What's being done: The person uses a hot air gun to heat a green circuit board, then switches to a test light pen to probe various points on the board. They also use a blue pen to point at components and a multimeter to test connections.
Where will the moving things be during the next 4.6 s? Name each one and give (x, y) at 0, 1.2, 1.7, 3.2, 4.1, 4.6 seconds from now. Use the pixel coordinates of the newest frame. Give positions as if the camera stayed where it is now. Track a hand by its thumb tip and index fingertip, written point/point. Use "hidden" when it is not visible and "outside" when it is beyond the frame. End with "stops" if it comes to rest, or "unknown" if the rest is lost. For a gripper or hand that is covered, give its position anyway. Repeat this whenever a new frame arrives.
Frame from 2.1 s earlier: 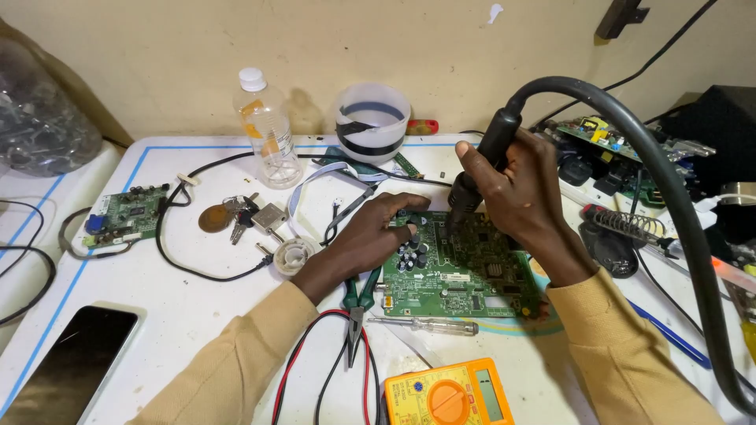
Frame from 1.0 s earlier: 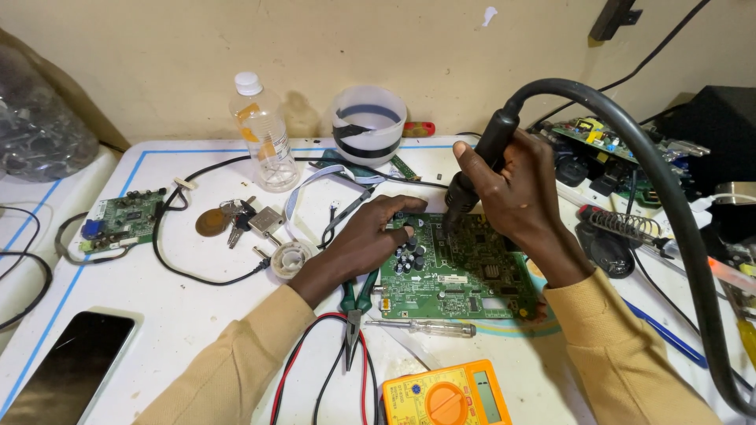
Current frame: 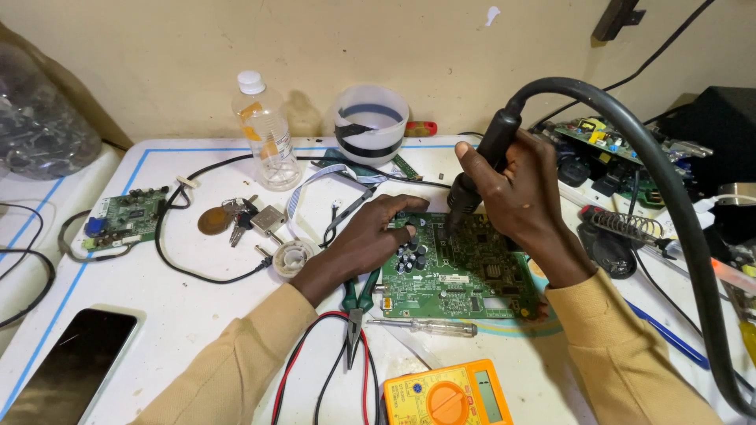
black hot air gun with hose: (483, 163) (478, 165) (478, 162) (478, 161) (469, 146) (466, 154)
right hand: (467, 145)/(486, 167) (458, 150)/(475, 168) (462, 146)/(477, 164) (460, 140)/(476, 164) (451, 124)/(457, 146) (446, 127)/(465, 152)

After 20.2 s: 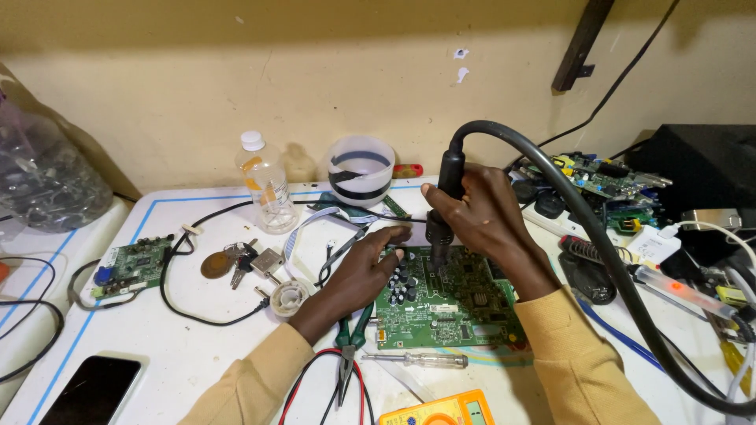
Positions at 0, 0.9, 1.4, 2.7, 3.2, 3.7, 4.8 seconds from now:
clear-handled test light pen: (419, 359) (419, 359) (419, 359) (470, 365) (487, 359) (471, 350) (443, 289)
left hand: (399, 252)/(411, 231) (399, 252)/(411, 230) (403, 244)/(411, 223) (425, 398)/(459, 359) (463, 361)/(494, 343) (459, 350)/(489, 332) (430, 333)/(465, 309)

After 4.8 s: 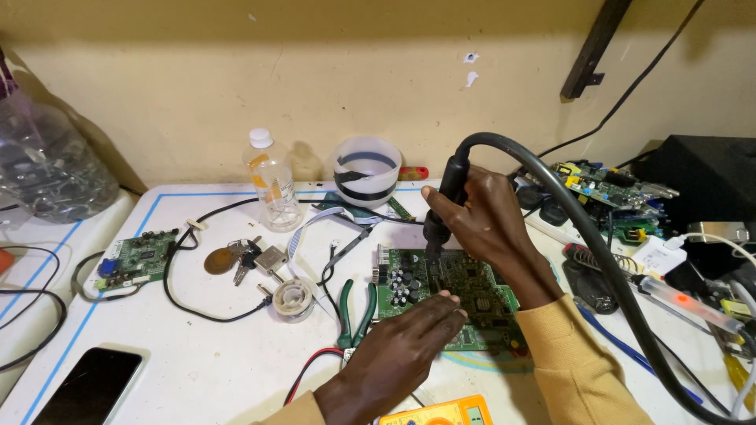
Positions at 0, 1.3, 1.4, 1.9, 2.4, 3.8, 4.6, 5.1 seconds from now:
left hand: (431, 334)/(467, 311) (422, 344)/(466, 321) (425, 343)/(466, 320) (419, 346)/(467, 320) stops

